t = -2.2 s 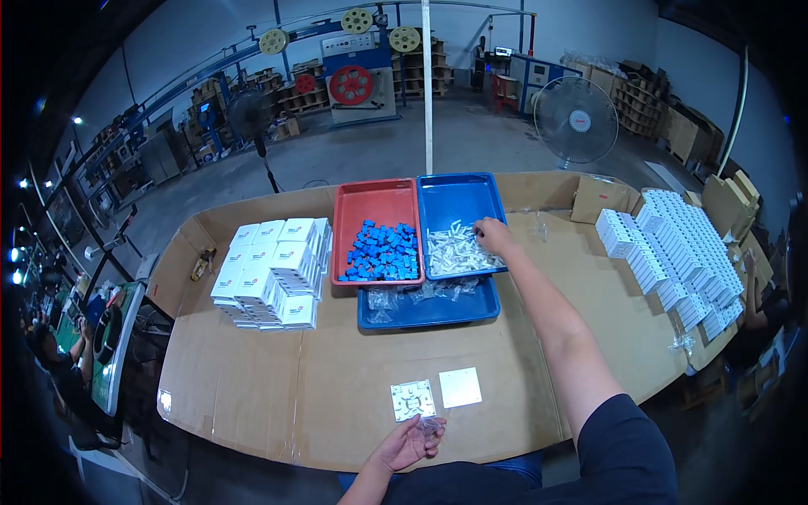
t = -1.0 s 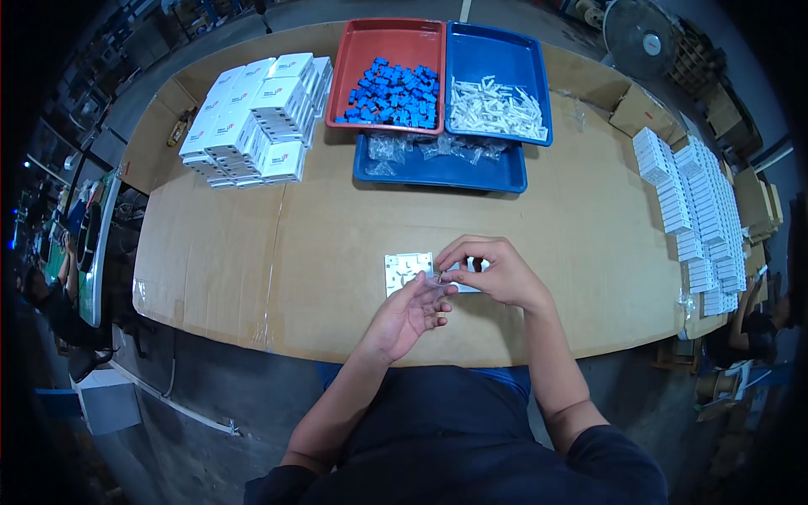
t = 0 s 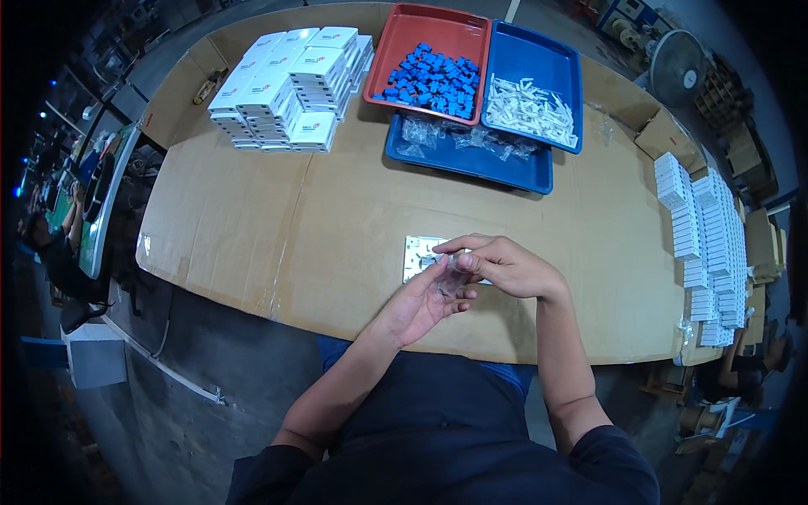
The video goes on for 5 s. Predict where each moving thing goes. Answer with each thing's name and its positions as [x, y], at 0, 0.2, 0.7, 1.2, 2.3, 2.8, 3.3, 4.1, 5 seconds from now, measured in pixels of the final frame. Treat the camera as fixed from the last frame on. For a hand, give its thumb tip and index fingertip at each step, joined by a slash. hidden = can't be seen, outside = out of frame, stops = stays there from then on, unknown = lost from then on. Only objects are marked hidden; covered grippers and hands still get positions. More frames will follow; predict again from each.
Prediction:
small clear plastic bag: [452, 282] [448, 286] [445, 282] [434, 286] [438, 276] [451, 277] [452, 282] [444, 291] [448, 296]
white plastic wall anchor: hidden hidden hidden hidden [513, 164] [458, 251] [450, 286] hidden [441, 304]
left hand: [438, 257]/[465, 264] [434, 258]/[461, 265] [428, 263]/[457, 269] [417, 268]/[449, 273] [420, 260]/[453, 257] [437, 256]/[466, 264] [439, 264]/[462, 269] [437, 265]/[459, 269] [437, 275]/[467, 288]
right hand: [458, 260]/[444, 269] [447, 265]/[439, 276] [464, 246]/[454, 257] [536, 96]/[533, 87] [521, 163]/[522, 154] [471, 257]/[471, 251] [458, 269]/[448, 274] [442, 273]/[438, 287] [518, 111]/[519, 105]

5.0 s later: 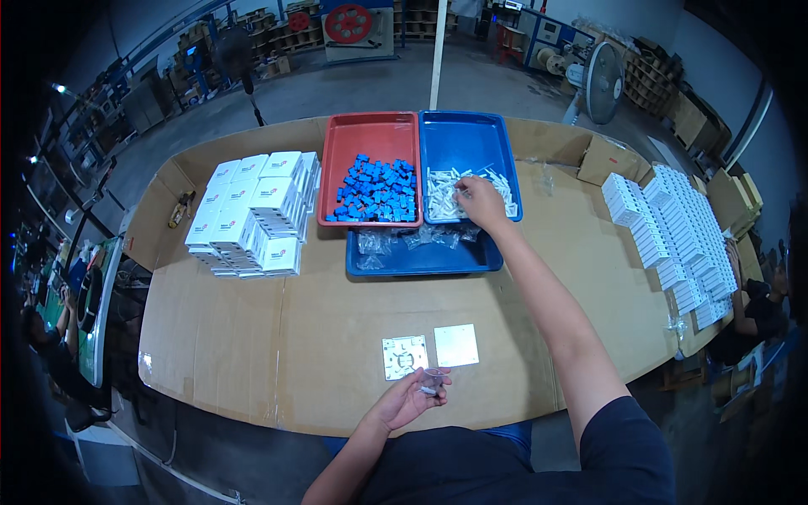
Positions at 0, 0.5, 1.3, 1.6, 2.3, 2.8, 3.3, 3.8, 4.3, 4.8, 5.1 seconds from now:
white plastic wall anchor: hidden hidden [476, 159] [488, 221] [459, 352] [445, 368] hidden hidden hidden hidden hidden
right hand: [460, 195]/[460, 188] [471, 187]/[470, 179] [481, 165]/[477, 164] [488, 227]/[486, 220] [462, 353]/[459, 346] [456, 363]/[450, 361] [448, 377]/[440, 374] [444, 367]/[444, 378] [456, 301]/[452, 304] [453, 191]/[448, 185] [451, 190]/[450, 188]

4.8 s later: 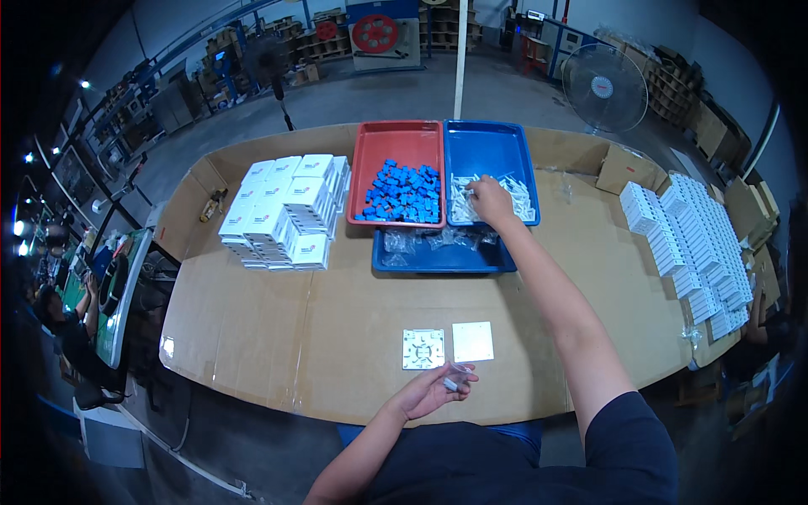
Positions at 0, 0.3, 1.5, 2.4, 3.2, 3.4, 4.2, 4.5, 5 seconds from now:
small clear plastic bag: [456, 377] [456, 378] [432, 342] [449, 357] [448, 356] [448, 359] [448, 381] [429, 381] [456, 361]
small metal screw: hidden hidden [490, 203] [448, 341] hidden hidden hidden hidden hidden
left hand: [446, 362]/[471, 369] [446, 362]/[470, 368] [423, 332]/[446, 327] [437, 341]/[460, 343] [436, 343]/[457, 340] [437, 342]/[458, 340] [441, 372]/[459, 367] [421, 371]/[442, 366] [451, 355]/[464, 344]
right hand: [474, 197]/[469, 192] [473, 196]/[472, 194] [499, 203]/[493, 199] [456, 340]/[455, 338] [448, 343]/[444, 351] [448, 346]/[441, 351] [473, 187]/[468, 184] [477, 187]/[472, 186] [522, 186]/[516, 181]

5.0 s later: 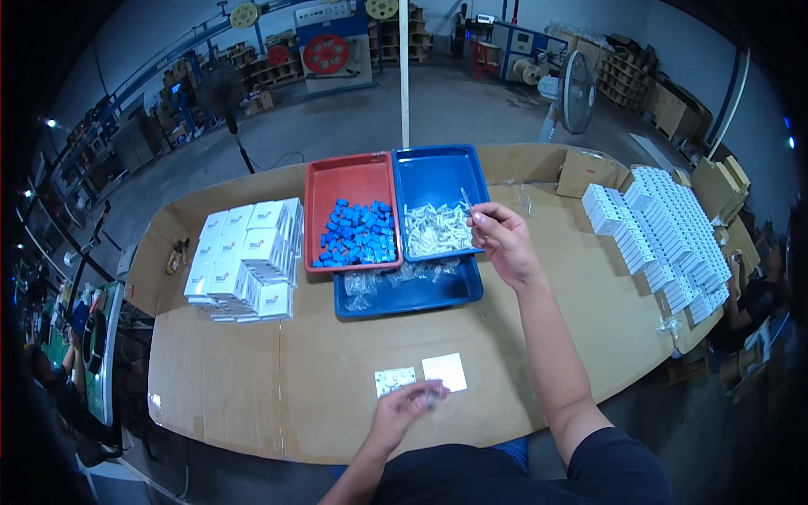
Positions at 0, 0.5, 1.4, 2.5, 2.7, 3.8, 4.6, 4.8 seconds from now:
small clear plastic bag: [429, 396] [423, 365] [426, 379] [420, 391] [418, 392] [417, 397] [421, 402] [422, 404]
thin clear tube: [467, 201] [445, 341] [428, 367] hidden hidden hidden hidden hidden
left hand: [423, 393]/[435, 379] [401, 353]/[430, 350] [415, 366]/[438, 368] [407, 386]/[411, 378] [404, 388]/[407, 381] [411, 394]/[409, 388] stops
right hand: [477, 218]/[470, 212] [457, 336]/[454, 331] [437, 374]/[432, 373] [430, 383]/[429, 375] [430, 383]/[428, 377] [422, 392]/[420, 386] [424, 396]/[424, 391] [424, 398]/[424, 394]

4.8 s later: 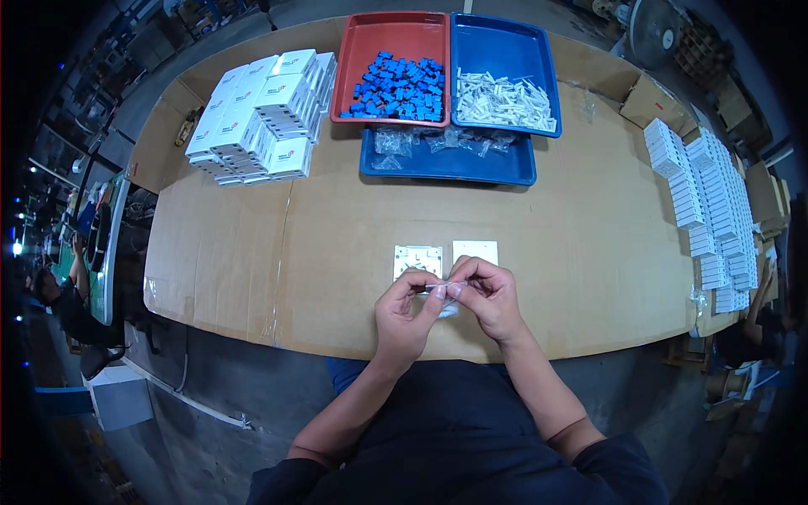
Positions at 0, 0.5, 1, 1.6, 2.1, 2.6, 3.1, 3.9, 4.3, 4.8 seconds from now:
small clear plastic bag: [446, 298] [440, 294] [440, 285] [448, 281] [447, 279] [439, 284] [435, 276] stops
left hand: [437, 289]/[437, 282] [433, 285]/[434, 280] [426, 279]/[429, 280] [426, 275]/[441, 276] [426, 274]/[425, 268] [427, 279]/[427, 262] [421, 281]/[409, 255] [430, 286]/[421, 254] [420, 286]/[425, 274] [410, 274]/[423, 263]
right hand: [450, 290]/[451, 285] [450, 286]/[450, 281] [453, 276]/[448, 275] [468, 282]/[460, 272] [453, 289]/[446, 258] [448, 283]/[445, 272] [446, 283]/[445, 270] [447, 281]/[447, 272] [450, 278]/[446, 272] [450, 270]/[442, 263]

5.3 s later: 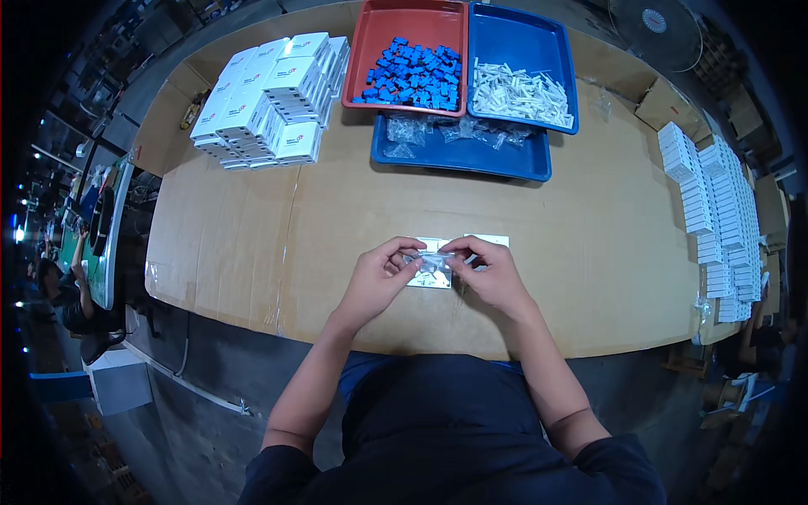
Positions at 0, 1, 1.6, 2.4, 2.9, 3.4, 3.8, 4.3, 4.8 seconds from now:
blue plastic connector: hidden hidden hidden hidden hidden hidden [437, 22] [500, 62] [498, 184]
left hand: [419, 265]/[423, 257] [420, 269]/[419, 263] [423, 293]/[423, 278] [431, 298]/[426, 276] [433, 297]/[413, 246] [436, 294]/[416, 246] [436, 295]/[416, 247] [433, 293]/[414, 247] [430, 291]/[413, 244]
right hand: [450, 262]/[444, 254] [443, 280]/[449, 275] [450, 284]/[455, 280] [458, 277]/[459, 272] [432, 64]/[424, 53] [419, 46]/[412, 41] [447, 39]/[446, 28] [508, 78]/[523, 63] [520, 195]/[509, 172]

